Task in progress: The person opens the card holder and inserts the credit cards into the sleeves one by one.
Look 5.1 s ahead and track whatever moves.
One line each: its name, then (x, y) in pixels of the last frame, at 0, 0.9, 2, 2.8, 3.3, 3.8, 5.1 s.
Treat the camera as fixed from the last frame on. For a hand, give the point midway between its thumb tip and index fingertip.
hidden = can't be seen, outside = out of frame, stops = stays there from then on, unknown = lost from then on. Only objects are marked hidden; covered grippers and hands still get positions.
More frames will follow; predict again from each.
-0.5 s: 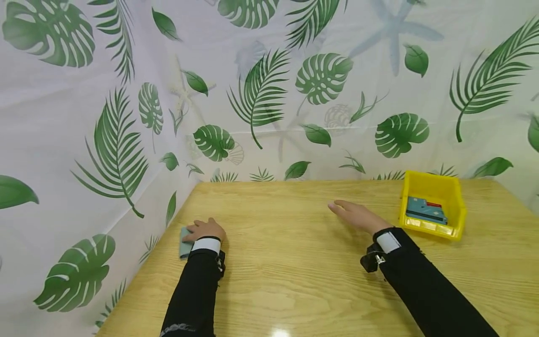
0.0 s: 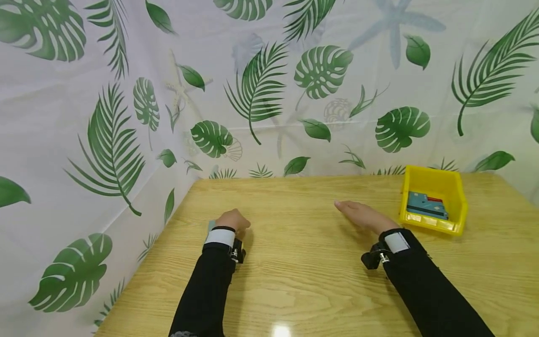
gray-green card holder: (224, 238) (306, 232) (315, 236) (314, 232) (306, 217) (297, 219) (303, 219)
right hand: (339, 200) (331, 208) (316, 223) (325, 217) (326, 220) (328, 218) (332, 216)

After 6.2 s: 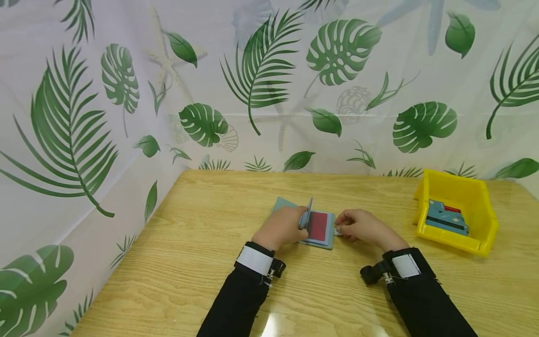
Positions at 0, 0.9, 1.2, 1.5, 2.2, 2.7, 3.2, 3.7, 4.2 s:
left hand: (312, 218) (299, 220) (310, 221) (326, 227) (326, 232) (329, 225) (326, 225) (310, 219) (294, 219)

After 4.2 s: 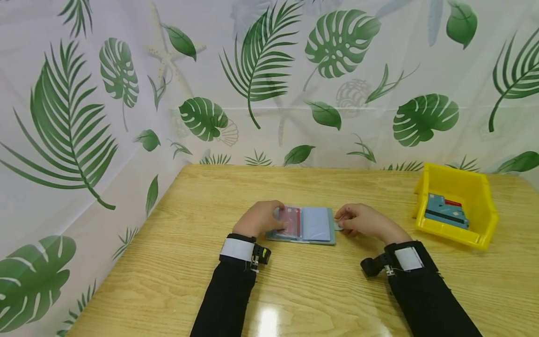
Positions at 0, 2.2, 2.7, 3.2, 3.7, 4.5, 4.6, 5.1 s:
blue card with black stripe: (446, 216) hidden hidden (450, 184) (326, 214) (300, 217) stops
left hand: (294, 213) (290, 213) (290, 212) (290, 211) (290, 210) (301, 201) (298, 201) (297, 206)

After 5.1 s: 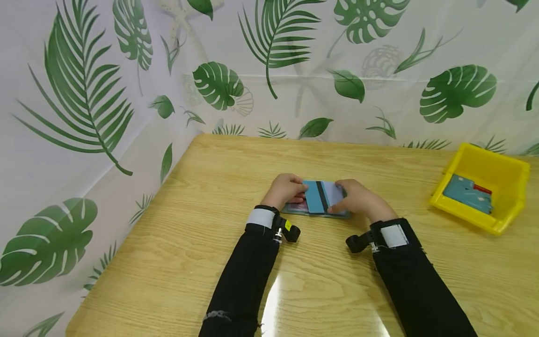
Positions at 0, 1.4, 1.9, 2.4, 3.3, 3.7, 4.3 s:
blue card with black stripe: (316, 197) (325, 197) (329, 198) (328, 198) (318, 194) (315, 192) (316, 197)
left hand: (312, 183) (325, 183) (330, 184) (312, 185) (307, 193) (310, 193) (319, 193)
right hand: (335, 192) (336, 195) (336, 195) (339, 194) (333, 183) (325, 178) (321, 181)

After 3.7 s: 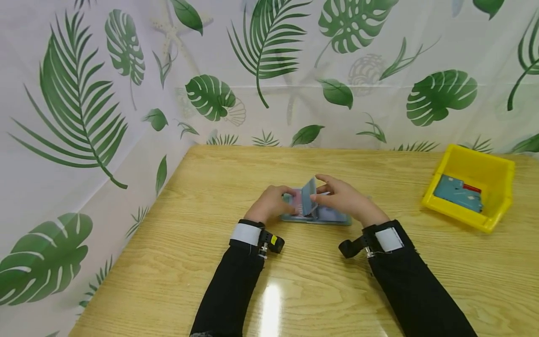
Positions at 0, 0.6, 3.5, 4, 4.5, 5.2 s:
teal printed credit card: (457, 194) (457, 194) hidden hidden (469, 134) (338, 183)

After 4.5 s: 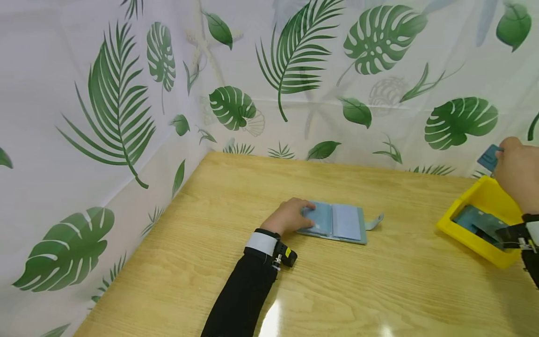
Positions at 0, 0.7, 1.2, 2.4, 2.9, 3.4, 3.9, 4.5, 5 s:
teal printed credit card: (490, 158) (354, 198) (330, 207) (336, 217) (337, 217) (340, 216) (342, 216) (328, 216) (327, 218)
right hand: (495, 154) (356, 178) (333, 198) (337, 206) (337, 207) (340, 206) (342, 205) (331, 207) (334, 206)

